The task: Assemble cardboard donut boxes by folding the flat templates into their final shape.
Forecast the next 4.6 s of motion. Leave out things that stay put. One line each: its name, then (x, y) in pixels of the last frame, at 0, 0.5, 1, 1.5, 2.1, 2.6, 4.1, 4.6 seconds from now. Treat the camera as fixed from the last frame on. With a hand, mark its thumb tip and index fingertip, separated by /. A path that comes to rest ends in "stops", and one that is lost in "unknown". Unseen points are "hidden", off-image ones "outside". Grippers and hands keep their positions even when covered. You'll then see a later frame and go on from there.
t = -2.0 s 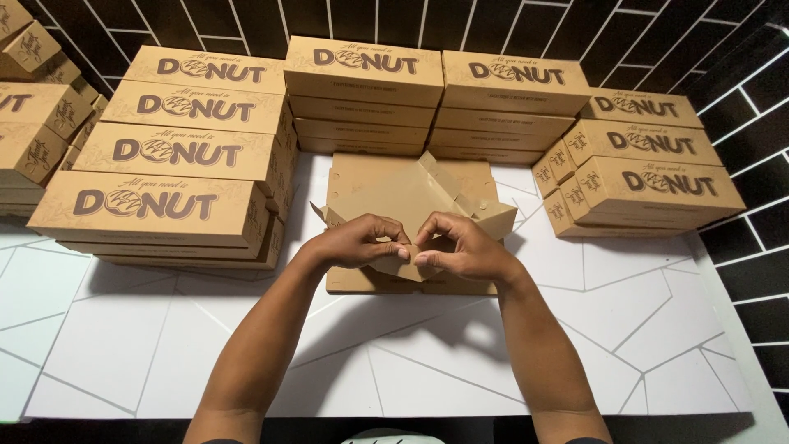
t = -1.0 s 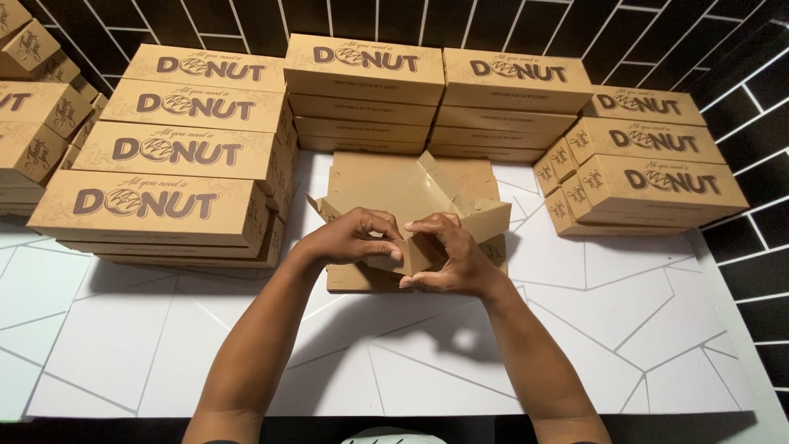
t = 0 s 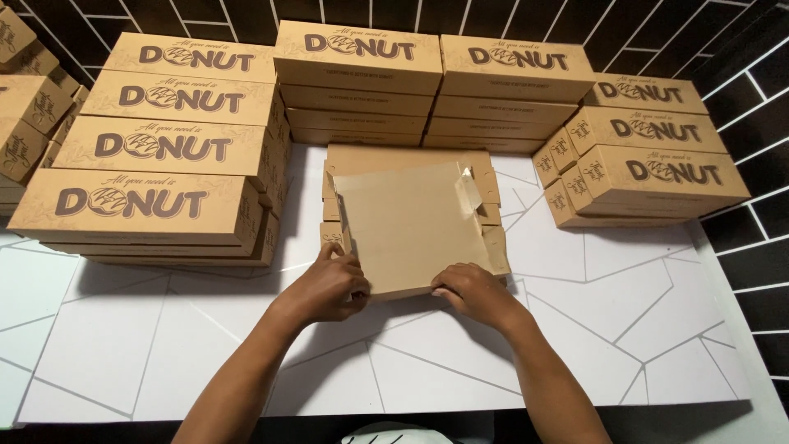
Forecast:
brown cardboard donut box template: (413, 231) (399, 216) (385, 214) (382, 216) (381, 231) (386, 243) (381, 218) (388, 196)
left hand: (360, 303)/(361, 300) (316, 262)/(321, 257) (457, 281)/(435, 263) (452, 228)/(448, 226) (452, 256)/(445, 252) (460, 251)/(451, 239) (463, 253)/(446, 259) (455, 242)/(434, 227)
right hand: (436, 293)/(434, 288) (486, 253)/(475, 246) (458, 255)/(449, 235) (451, 260)/(456, 265) (467, 254)/(466, 260) (461, 242)/(464, 255) (468, 247)/(458, 229) (452, 248)/(449, 243)

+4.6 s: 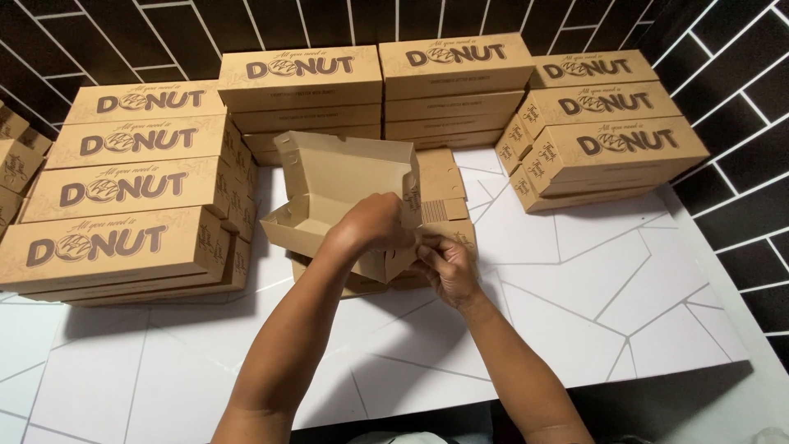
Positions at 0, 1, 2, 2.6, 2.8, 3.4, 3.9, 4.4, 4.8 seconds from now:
brown cardboard donut box template: (348, 207) (356, 204) (355, 204) (370, 226) (373, 241) (377, 235) (396, 245) (397, 238) (397, 238)
left hand: (416, 242)/(397, 230) (422, 235)/(408, 227) (422, 226)/(406, 231) (443, 245)/(436, 225) (395, 275)/(391, 258) (392, 282)/(396, 275) (397, 271)/(400, 263) (382, 257)/(383, 252) (360, 257)/(361, 256)
right hand: (420, 249)/(417, 244) (424, 239)/(425, 244) (431, 237)/(431, 237) (449, 240)/(450, 226) (438, 255)/(445, 226) (446, 199)/(447, 215) (486, 239)/(495, 216) (459, 264)/(461, 269) (446, 260)/(451, 266)

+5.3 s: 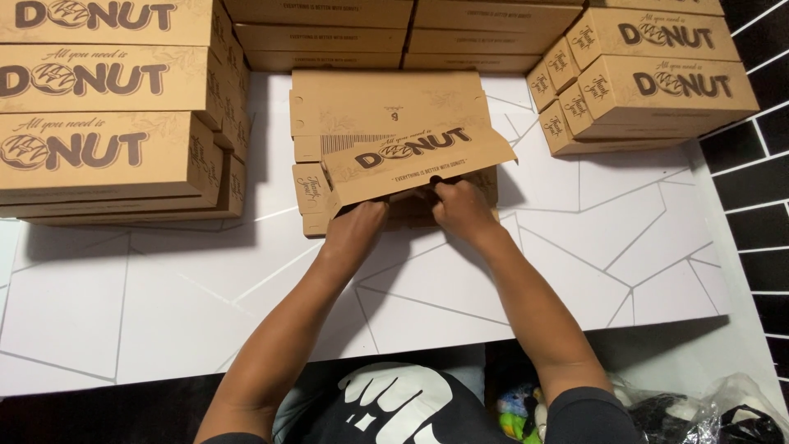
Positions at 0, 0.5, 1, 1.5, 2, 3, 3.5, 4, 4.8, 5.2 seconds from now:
brown cardboard donut box template: (415, 166) (418, 169) (415, 166) (413, 167) (416, 167) (385, 117) (392, 121) (402, 126) (402, 138) (403, 139)
left hand: (369, 213)/(370, 224) (363, 207)/(377, 204) (339, 190)/(366, 182) (330, 187)/(350, 197) (342, 203)/(348, 212) (328, 179)/(337, 177) (359, 193)/(362, 197) (359, 192)/(365, 199) (336, 179)/(344, 179) (328, 190)/(332, 178)
right hand: (446, 203)/(448, 207) (425, 210)/(434, 205) (411, 218)/(421, 205) (410, 223)/(421, 201) (366, 229)/(375, 219) (384, 220)/(372, 206) (383, 216)/(382, 202) (387, 212)/(387, 206) (357, 189)/(355, 187) (344, 183)/(343, 178)

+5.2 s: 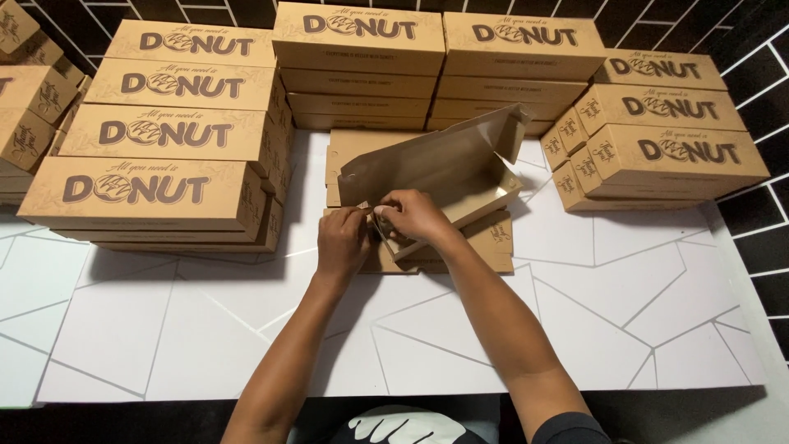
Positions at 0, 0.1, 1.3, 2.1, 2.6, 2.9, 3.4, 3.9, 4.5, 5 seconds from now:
brown cardboard donut box template: (432, 183) (431, 184) (439, 205) (437, 196) (425, 169) (423, 168) stops
left hand: (362, 224)/(367, 213) (372, 227)/(370, 214) (365, 229)/(364, 209) (366, 196)/(361, 196) (368, 192)/(373, 192) (389, 234)/(394, 232) (394, 234)/(398, 235) (394, 240)/(394, 236) stops
right hand: (378, 217)/(377, 214) (376, 219)/(377, 220) (381, 235)/(393, 232) (379, 255)/(383, 239) (407, 248)/(398, 238) (417, 246)/(408, 235) (417, 246)/(422, 244) (418, 245)/(422, 244) (419, 252)/(422, 246) (419, 252)/(425, 246)

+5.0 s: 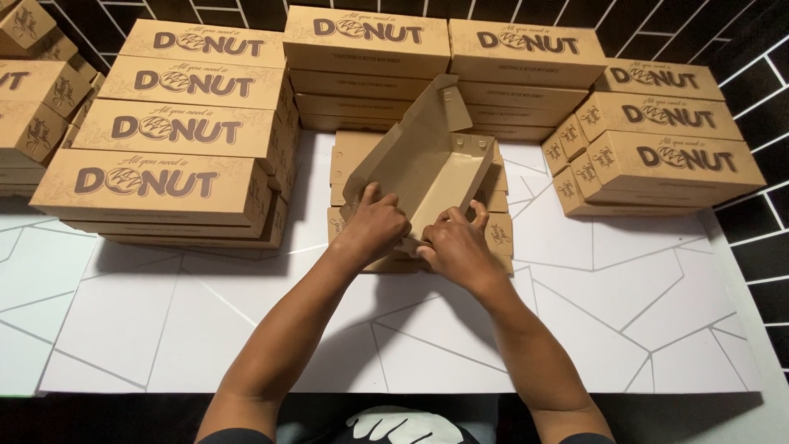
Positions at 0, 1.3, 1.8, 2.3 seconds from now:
brown cardboard donut box template: (422, 166) (430, 189) (432, 193) (430, 212)
left hand: (397, 241)/(399, 234) (367, 217)/(376, 226) (365, 214)/(367, 219) (373, 241)/(372, 236)
right hand: (421, 250)/(428, 245) (400, 269)/(402, 245) (444, 233)/(443, 230) (488, 246)/(492, 253)

